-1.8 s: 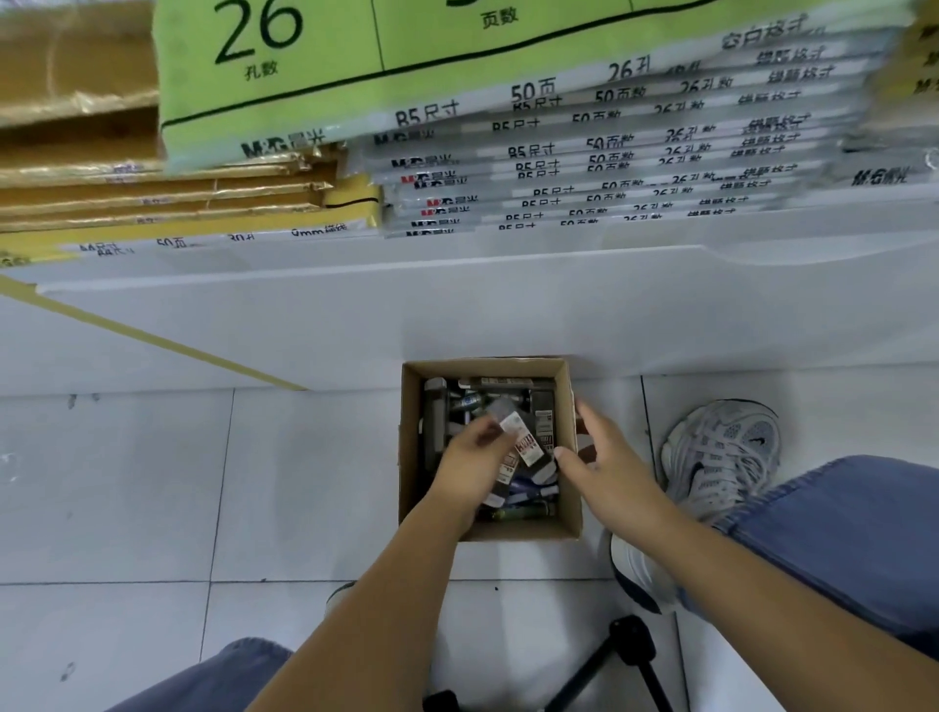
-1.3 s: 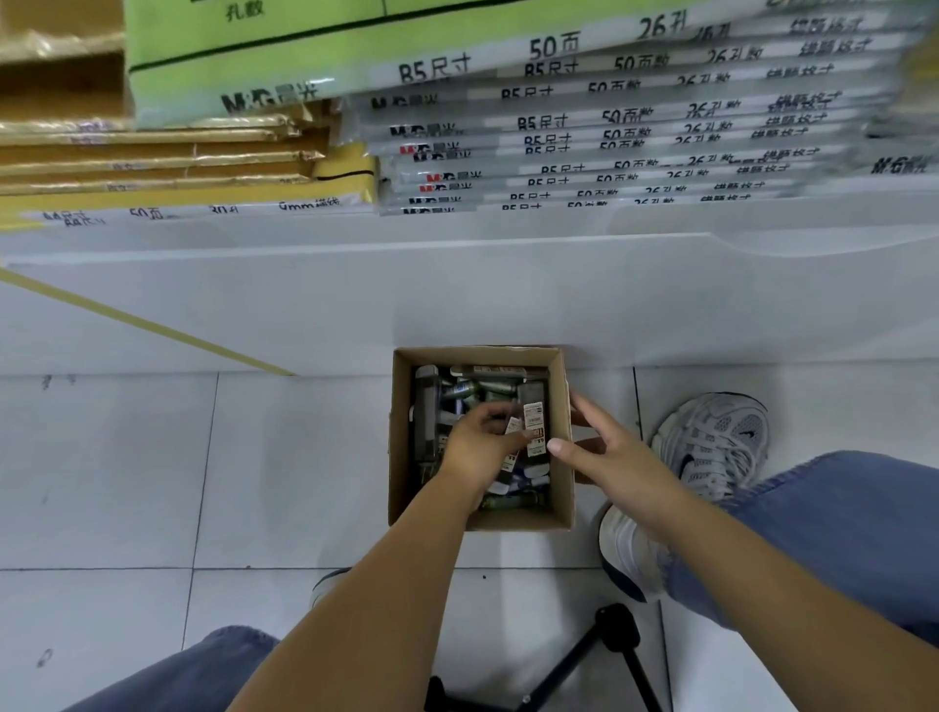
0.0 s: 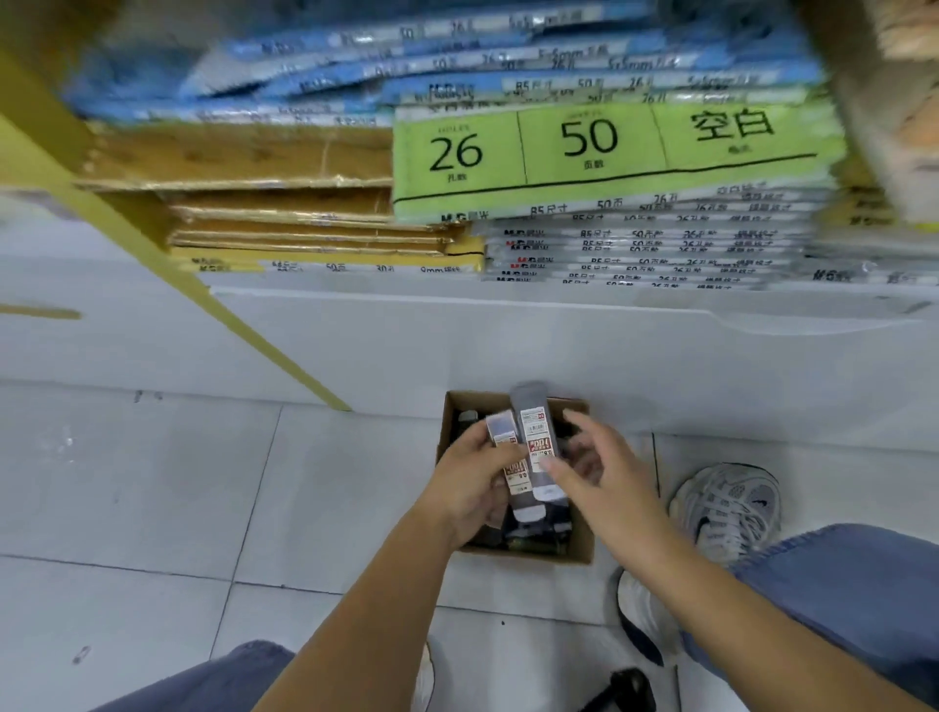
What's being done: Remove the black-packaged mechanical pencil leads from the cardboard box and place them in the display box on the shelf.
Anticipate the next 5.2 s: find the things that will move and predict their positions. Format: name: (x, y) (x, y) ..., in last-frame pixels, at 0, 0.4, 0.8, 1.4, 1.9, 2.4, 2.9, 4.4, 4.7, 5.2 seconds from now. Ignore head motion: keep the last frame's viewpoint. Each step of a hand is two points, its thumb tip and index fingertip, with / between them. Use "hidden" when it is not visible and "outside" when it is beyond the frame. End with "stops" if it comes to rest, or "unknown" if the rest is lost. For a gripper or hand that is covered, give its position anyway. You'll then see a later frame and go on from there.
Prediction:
black pencil lead case: (538, 442) (473, 377) hidden hidden hidden hidden hidden hidden hidden hidden
black pencil lead case: (514, 465) (454, 397) outside hidden hidden hidden outside hidden hidden hidden
black pencil lead case: hidden (414, 387) outside outside outside outside hidden hidden hidden hidden
left hand: (524, 455)/(528, 429) (449, 356)/(446, 312) unknown
right hand: (544, 456)/(557, 409) (482, 405)/(478, 348) unknown

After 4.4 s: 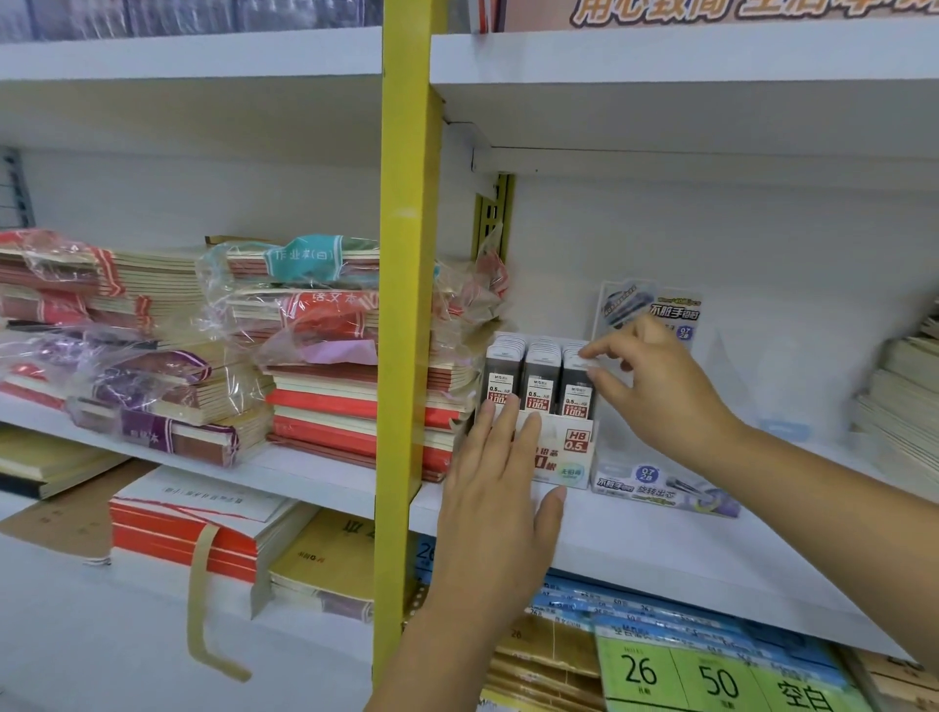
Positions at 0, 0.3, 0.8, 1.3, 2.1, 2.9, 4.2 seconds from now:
left hand: (560, 477)/(536, 400) (559, 521)/(553, 451) outside outside outside outside outside
right hand: (588, 369)/(581, 352) (635, 395)/(614, 364) outside outside outside outside outside

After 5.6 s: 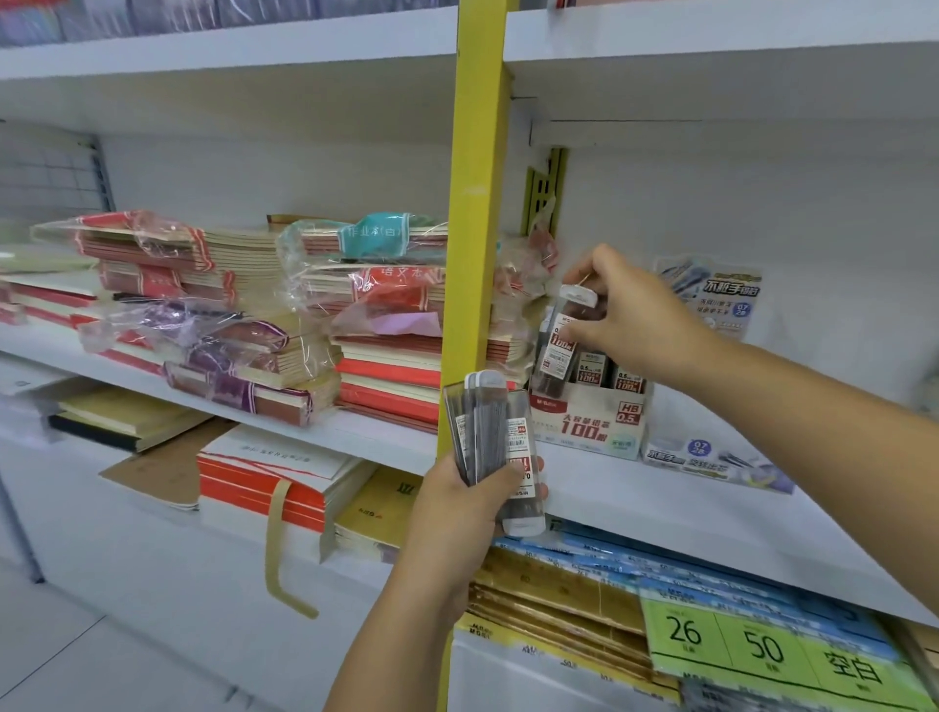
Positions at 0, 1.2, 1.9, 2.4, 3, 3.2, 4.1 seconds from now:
black pencil lead case: (562, 341) (552, 371) (552, 371) hidden hidden hidden hidden
black pencil lead case: (519, 462) (605, 334) hidden hidden hidden hidden hidden
black pencil lead case: (490, 437) (490, 418) (497, 418) (556, 404) (552, 371) (552, 371) hidden
black pencil lead case: hidden (473, 424) (474, 428) (489, 431) (488, 443) (501, 443) (556, 360)
left hand: (516, 459)/(513, 428) (508, 429)/(510, 434) (522, 453)/(509, 429) (505, 437)/(510, 423) (489, 442)/(495, 431) (496, 446)/(502, 428) (479, 441)/(488, 423)
right hand: (555, 328)/(564, 285) (608, 320)/(592, 297) (560, 331)/(555, 309) (573, 357)/(572, 324) (565, 351)/(572, 321) (555, 350)/(550, 319) (557, 337)/(563, 307)

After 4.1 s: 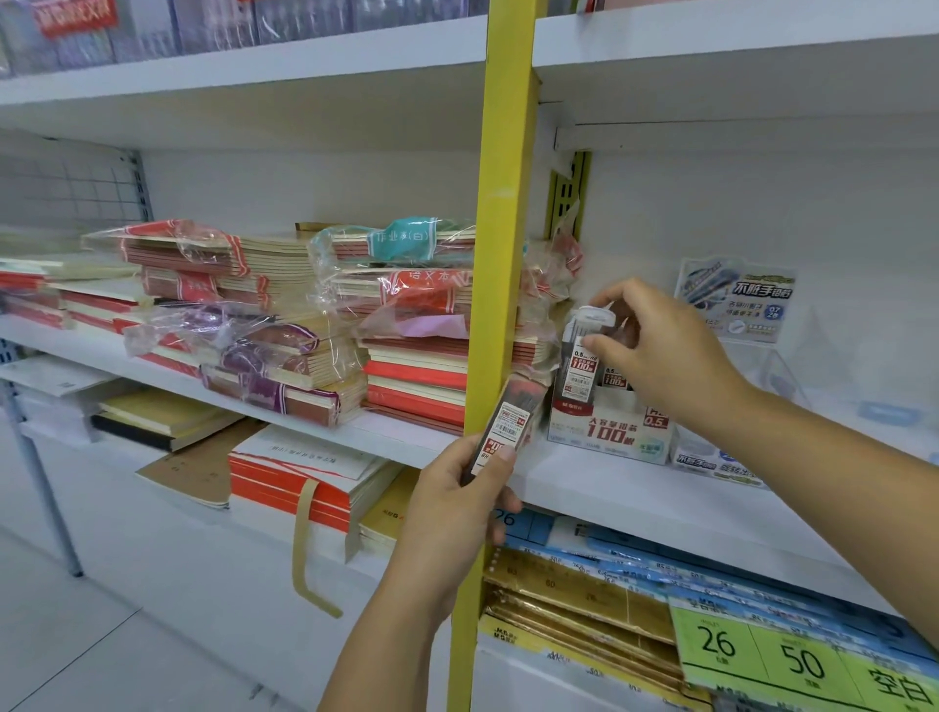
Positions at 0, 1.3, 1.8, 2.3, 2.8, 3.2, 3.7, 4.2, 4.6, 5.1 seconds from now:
black pencil lead case: (503, 433) (675, 343) (622, 377) stops
left hand: (506, 442)/(514, 425) (592, 427)/(592, 379) (611, 456)/(606, 390) (622, 499)/(616, 445) outside outside outside outside outside outside
right hand: (583, 339)/(589, 309) (661, 345)/(694, 278) (620, 365)/(621, 325) (672, 370)/(662, 331) outside outside outside outside outside outside

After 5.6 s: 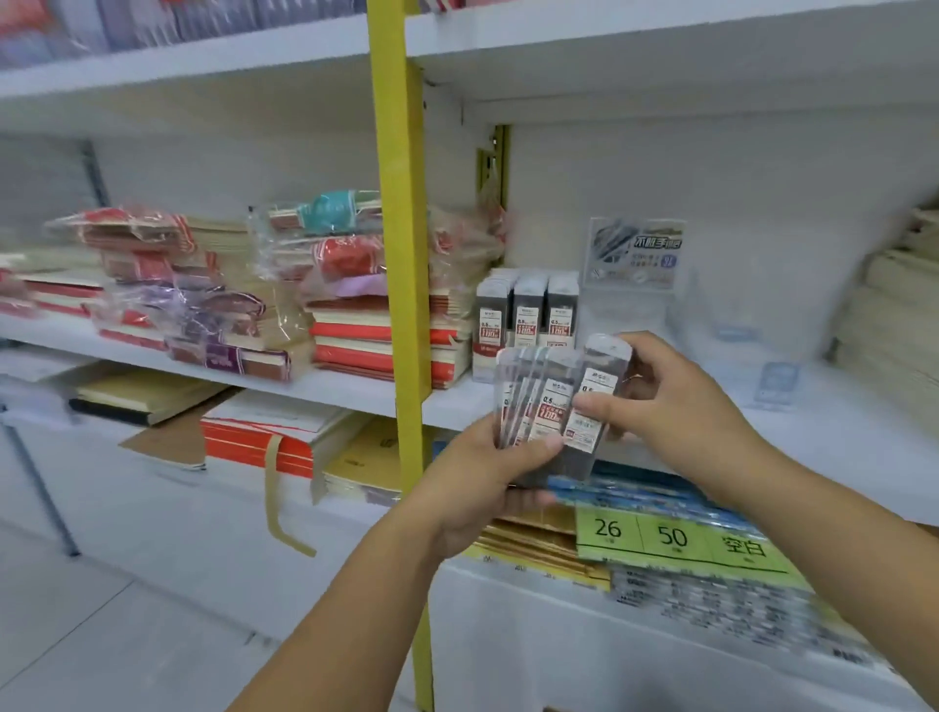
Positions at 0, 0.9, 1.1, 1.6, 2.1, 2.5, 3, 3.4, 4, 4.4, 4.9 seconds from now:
black pencil lead case: (591, 408) (515, 313) hidden hidden hidden hidden hidden hidden hidden hidden hidden
black pencil lead case: (550, 415) (486, 357) (495, 354) (530, 297) (524, 324) hidden hidden hidden hidden hidden hidden
black pencil lead case: (533, 401) (463, 351) (471, 348) (465, 346) (471, 355) (505, 315) (531, 301) (524, 324) stops
black pencil lead case: (519, 398) (449, 351) (456, 347) (446, 346) (447, 354) (456, 347) (455, 350) (468, 361) (593, 256) (560, 314) (551, 311)
black pencil lead case: (506, 396) (434, 352) (440, 348) (428, 349) (425, 355) (433, 351) (435, 352) (443, 359) (473, 349) (489, 350) (511, 344)
left hand: (561, 438)/(558, 421) (495, 369)/(491, 356) (504, 368)/(504, 357) (468, 353)/(477, 363) (472, 360)/(472, 359) (479, 350)/(489, 353) (459, 359)/(471, 351) (467, 364)/(477, 358) (480, 347)/(493, 339) (491, 356)/(504, 342) (510, 348)/(523, 337)
right hand: (573, 396)/(585, 353) (540, 284)/(534, 263) (501, 319)/(492, 290) (537, 278)/(537, 253) (536, 305)/(531, 275) (522, 289)/(517, 267) (543, 282)/(547, 254) (545, 306)/(536, 280) (607, 234)/(630, 207) (557, 299)/(556, 273) (542, 289)/(532, 263)

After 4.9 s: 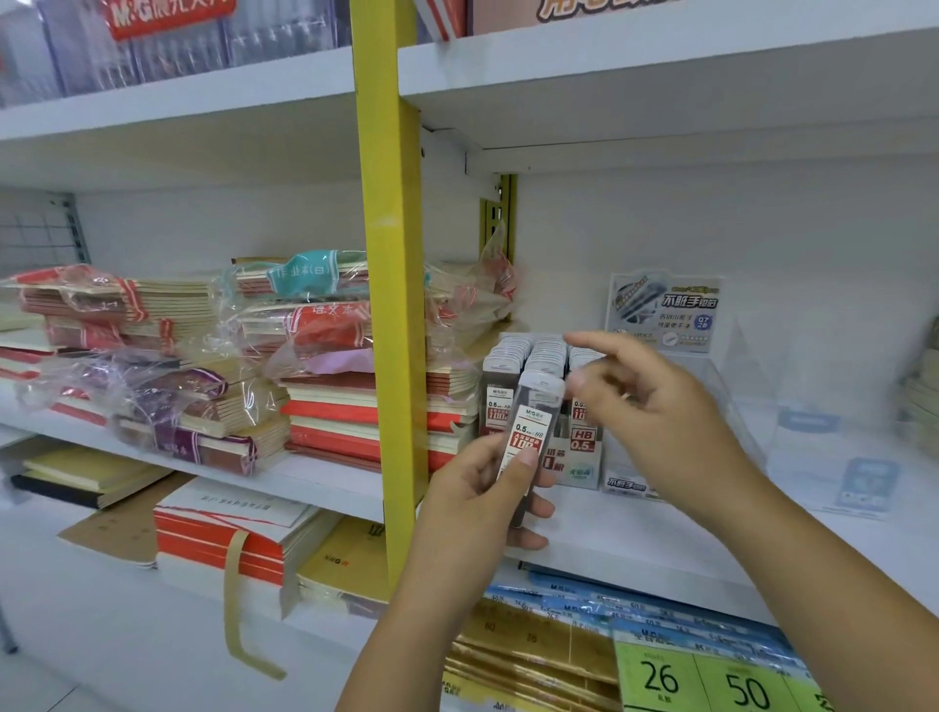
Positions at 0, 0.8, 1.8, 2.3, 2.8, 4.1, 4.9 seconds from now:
black pencil lead case: (530, 439) (583, 409) hidden hidden hidden hidden hidden
left hand: (529, 444)/(545, 431) (564, 476)/(551, 403) outside outside outside outside outside
right hand: (571, 374)/(556, 341) (588, 386)/(582, 355) outside outside outside outside outside

